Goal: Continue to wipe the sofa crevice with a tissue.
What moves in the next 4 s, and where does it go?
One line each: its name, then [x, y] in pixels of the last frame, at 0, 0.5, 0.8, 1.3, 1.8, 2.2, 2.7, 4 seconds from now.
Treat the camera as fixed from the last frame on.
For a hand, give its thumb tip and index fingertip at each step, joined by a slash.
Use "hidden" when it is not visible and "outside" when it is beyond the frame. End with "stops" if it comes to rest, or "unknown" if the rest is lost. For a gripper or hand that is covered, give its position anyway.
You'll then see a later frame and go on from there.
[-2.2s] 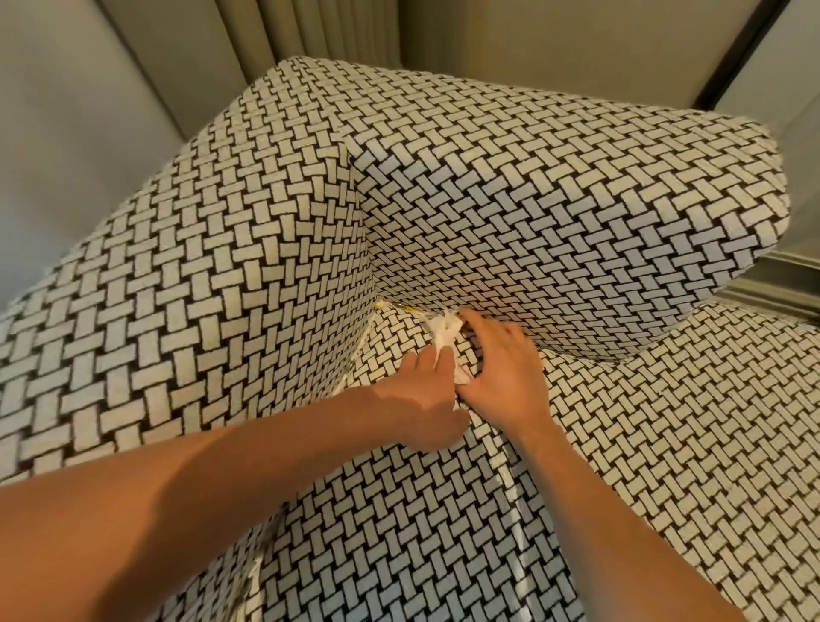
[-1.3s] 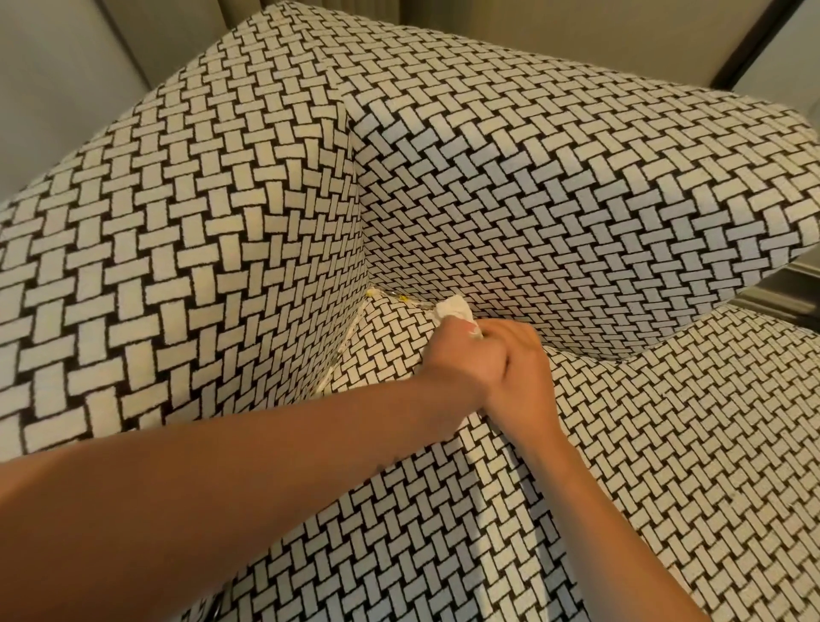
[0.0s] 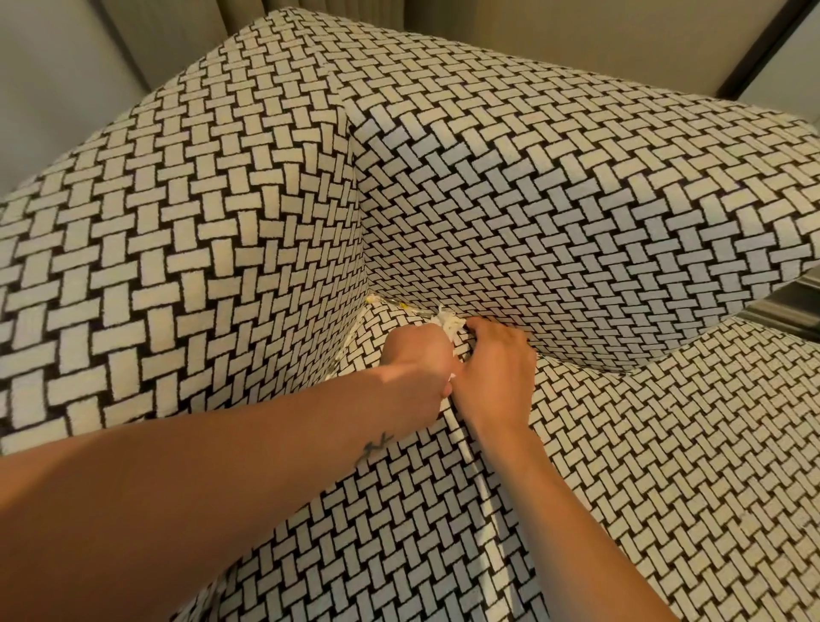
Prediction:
large crumpled white tissue: [448, 327] [455, 327] [461, 330] [446, 332] [431, 320] [411, 311] [409, 308] [426, 308]
left hand: [421, 339]/[433, 342] [423, 331]/[447, 344] [425, 324]/[454, 338] [421, 324]/[426, 308] [413, 328]/[421, 308] [431, 308]/[415, 304] [419, 318]/[422, 301] [417, 317]/[413, 303]
right hand: [454, 341]/[473, 317] [479, 338]/[469, 311] [472, 344]/[460, 321] [469, 350]/[445, 322] [446, 324]/[463, 328] [446, 321]/[455, 343] [453, 317]/[449, 326] [447, 313]/[445, 312]

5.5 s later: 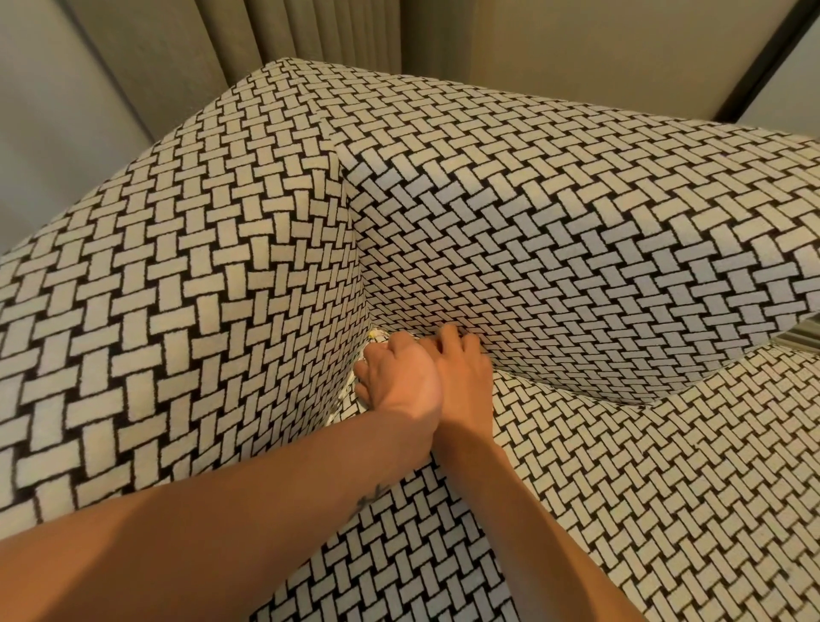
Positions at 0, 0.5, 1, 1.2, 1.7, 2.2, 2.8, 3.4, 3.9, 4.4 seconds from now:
large crumpled white tissue: hidden hidden hidden hidden [460, 416] [460, 410] [449, 396] [558, 440] outside outside
left hand: [387, 339]/[387, 348] [383, 341]/[383, 348] [412, 358]/[424, 355] [420, 364]/[431, 362] [447, 396]/[467, 382] [437, 378]/[444, 369] [427, 357]/[444, 361] [594, 400]/[634, 444] outside outside
right hand: [422, 358]/[420, 344] [394, 365]/[396, 361] [440, 379]/[435, 371] [462, 404]/[454, 392] [517, 415]/[505, 401] [504, 404]/[493, 384] [475, 370]/[468, 373] [610, 444]/[585, 413] outside outside

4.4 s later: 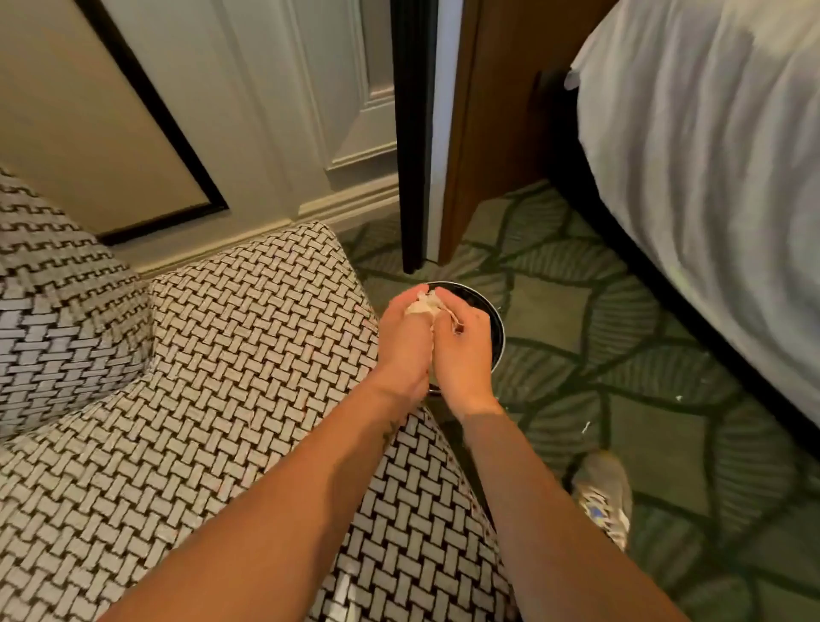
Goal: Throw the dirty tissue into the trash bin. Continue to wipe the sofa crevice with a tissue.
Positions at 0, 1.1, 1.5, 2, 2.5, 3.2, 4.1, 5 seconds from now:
large crumpled white tissue: [425, 307] [445, 358] [445, 358] hidden hidden hidden hidden hidden
left hand: [430, 330]/[432, 289] [341, 318]/[366, 315] outside outside outside outside outside outside
right hand: [441, 314]/[433, 293] [366, 372]/[364, 327] outside outside outside outside outside outside

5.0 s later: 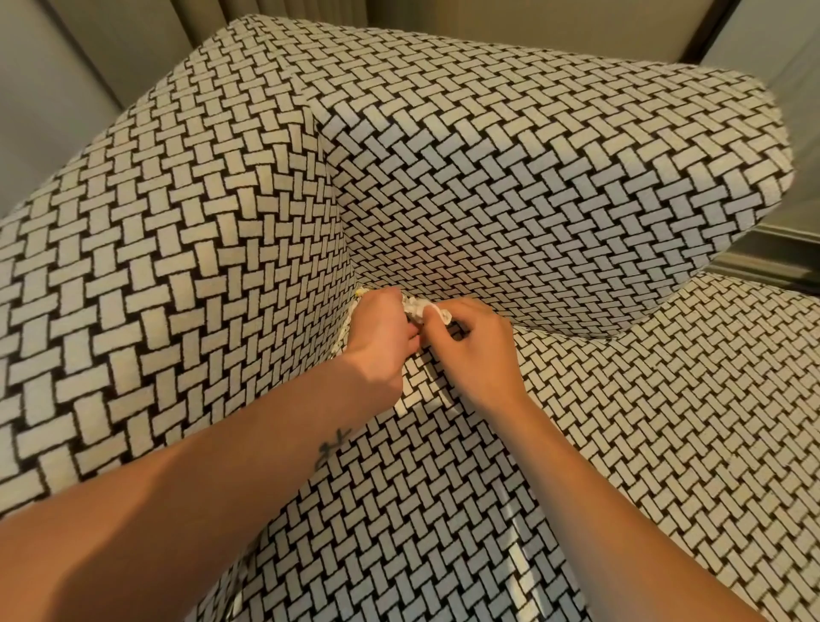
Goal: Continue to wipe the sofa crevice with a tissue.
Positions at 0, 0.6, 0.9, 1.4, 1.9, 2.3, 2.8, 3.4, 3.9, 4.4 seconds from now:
small crumpled white tissue: [424, 310] [400, 308] [388, 307] [396, 306] [383, 299] [385, 300] [392, 306] stops
left hand: [403, 306]/[421, 302] [381, 331]/[392, 300] [374, 327]/[378, 302] [377, 325]/[390, 305] [389, 317]/[380, 287] [387, 316]/[398, 294] [369, 285]/[392, 301] [356, 291]/[390, 295] stops
right hand: [430, 310]/[416, 316] [434, 314]/[422, 295] [404, 314]/[404, 280] [409, 305]/[399, 298] [404, 301]/[396, 296] [415, 304]/[397, 302] [412, 298]/[422, 309] [391, 286]/[413, 314] [406, 291]/[408, 318] [406, 294]/[406, 321]

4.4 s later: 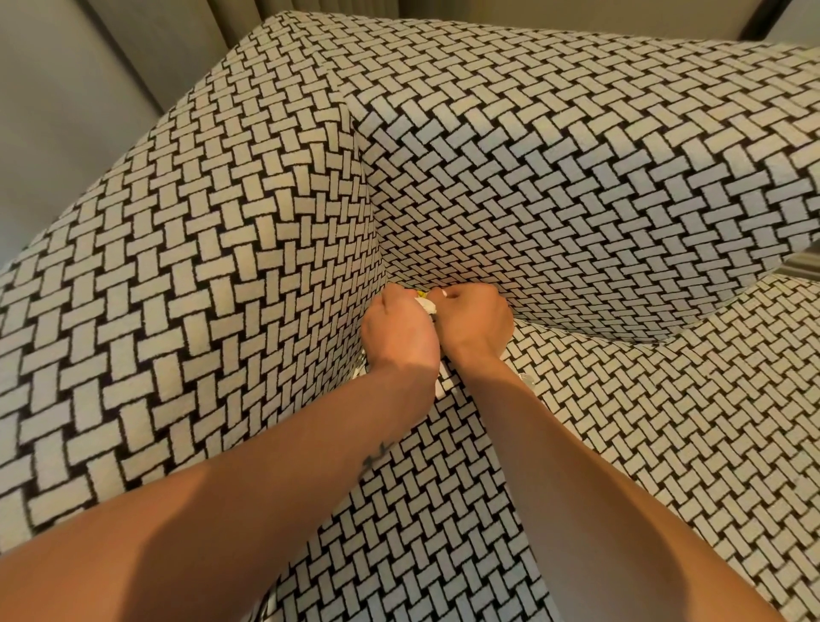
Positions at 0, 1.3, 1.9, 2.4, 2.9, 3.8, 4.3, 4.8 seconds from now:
small crumpled white tissue: [425, 305] [430, 301] [425, 299] [427, 298] [430, 298] [429, 294] [436, 321] [392, 303]
left hand: [390, 294]/[422, 294] [396, 290]/[421, 285] [396, 290]/[420, 282] [397, 291]/[423, 282] [396, 290]/[420, 279] [429, 319]/[438, 295] [424, 312]/[446, 323] [399, 326]/[388, 283]
right hand: [438, 294]/[438, 322] [436, 299]/[443, 327] [433, 305]/[442, 320] [434, 305]/[439, 324] [434, 295]/[431, 314] [435, 339]/[423, 310] [428, 324]/[432, 316] [425, 308]/[435, 301]

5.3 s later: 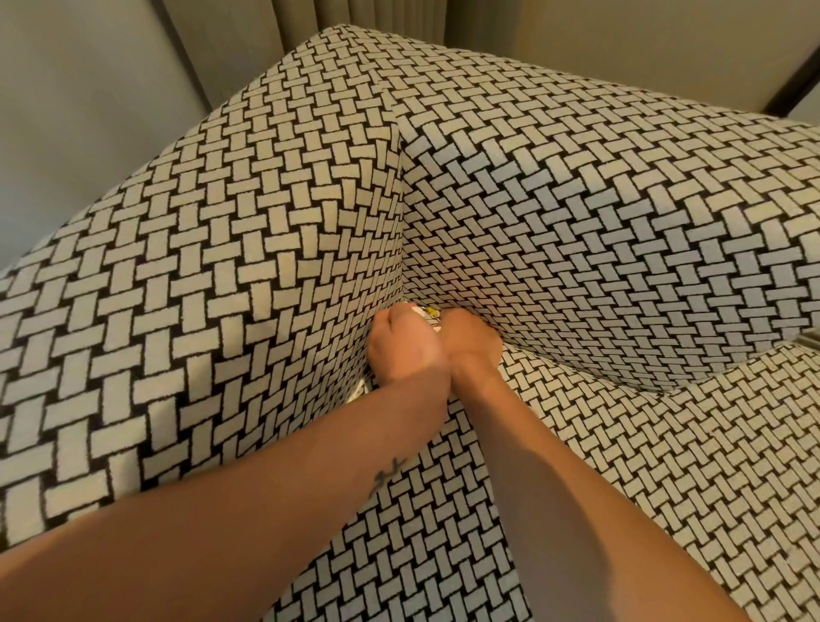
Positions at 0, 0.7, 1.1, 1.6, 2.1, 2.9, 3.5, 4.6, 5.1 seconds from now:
small crumpled white tissue: [423, 314] [427, 319] [430, 322] [434, 321] [434, 329] [429, 323] [434, 340] [484, 434] [499, 417]
small silver coin: [531, 415] [531, 415] [531, 415] [531, 415] [531, 415] hidden hidden [532, 421] [534, 431]
left hand: [404, 310]/[422, 304] [407, 312]/[422, 307] [407, 314]/[426, 312] [413, 317]/[433, 312] [416, 319]/[434, 326] [401, 316]/[422, 318] [452, 340]/[455, 333] [496, 399]/[507, 389] [508, 431]/[512, 407]
right hand: [438, 326]/[439, 346] [429, 311]/[430, 338] [428, 303]/[428, 331] [429, 313]/[426, 327] [421, 307]/[426, 305] [419, 311]/[416, 305] [458, 329]/[447, 329] [533, 426]/[529, 402] [536, 436]/[536, 435]

